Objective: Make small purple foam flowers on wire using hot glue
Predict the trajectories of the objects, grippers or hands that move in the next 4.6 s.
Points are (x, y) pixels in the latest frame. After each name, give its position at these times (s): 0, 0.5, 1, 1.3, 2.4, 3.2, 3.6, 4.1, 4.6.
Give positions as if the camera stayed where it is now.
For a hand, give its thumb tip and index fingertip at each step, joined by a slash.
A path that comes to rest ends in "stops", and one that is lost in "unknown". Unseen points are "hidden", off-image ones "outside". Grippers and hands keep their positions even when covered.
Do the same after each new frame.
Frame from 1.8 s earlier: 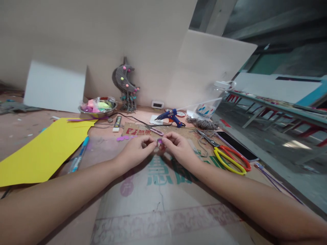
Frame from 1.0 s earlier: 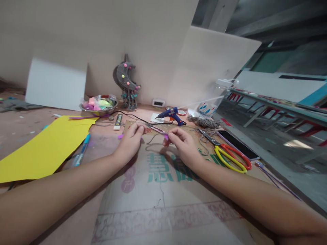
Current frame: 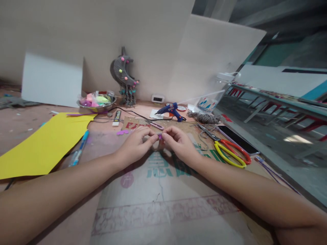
left hand: (158, 136)/(156, 143) (157, 134)/(157, 137) (156, 133)/(157, 139) (154, 130)/(157, 135) (153, 129)/(157, 134) (155, 130)/(158, 134) (157, 136)/(158, 139) (155, 131)/(158, 134) (153, 129)/(153, 135)

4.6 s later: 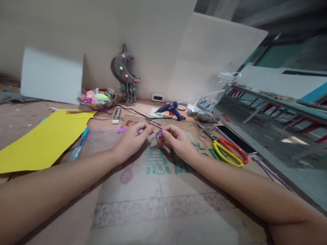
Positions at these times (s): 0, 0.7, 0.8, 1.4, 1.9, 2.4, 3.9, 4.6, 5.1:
left hand: (153, 127)/(152, 133) (158, 136)/(160, 130) (158, 136)/(161, 130) (154, 128)/(153, 127) (151, 125)/(150, 131) (150, 129)/(151, 131) (157, 133)/(158, 136) (156, 131)/(157, 133) (155, 130)/(154, 134)

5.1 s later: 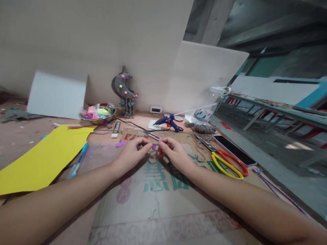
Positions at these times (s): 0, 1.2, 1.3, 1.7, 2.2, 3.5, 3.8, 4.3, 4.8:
small purple foam flower on a gray strand: (155, 147) (153, 145) (153, 146) (152, 144) (152, 144) (148, 142) stops
blue hot glue gun: (168, 120) (168, 120) (168, 120) (168, 120) (167, 120) (179, 143) (178, 147) (175, 147) (175, 147)
left hand: (152, 144)/(152, 148) (150, 143)/(150, 146) (150, 143)/(150, 146) (150, 142)/(150, 145) (150, 140)/(149, 143) (146, 139)/(144, 144) stops
right hand: (159, 142)/(159, 146) (156, 147)/(158, 151) (156, 147)/(158, 151) (181, 120)/(184, 121) (167, 129)/(170, 124) (171, 148)/(169, 151) (169, 153)/(172, 152) (167, 153)/(172, 152) (166, 153)/(172, 153)

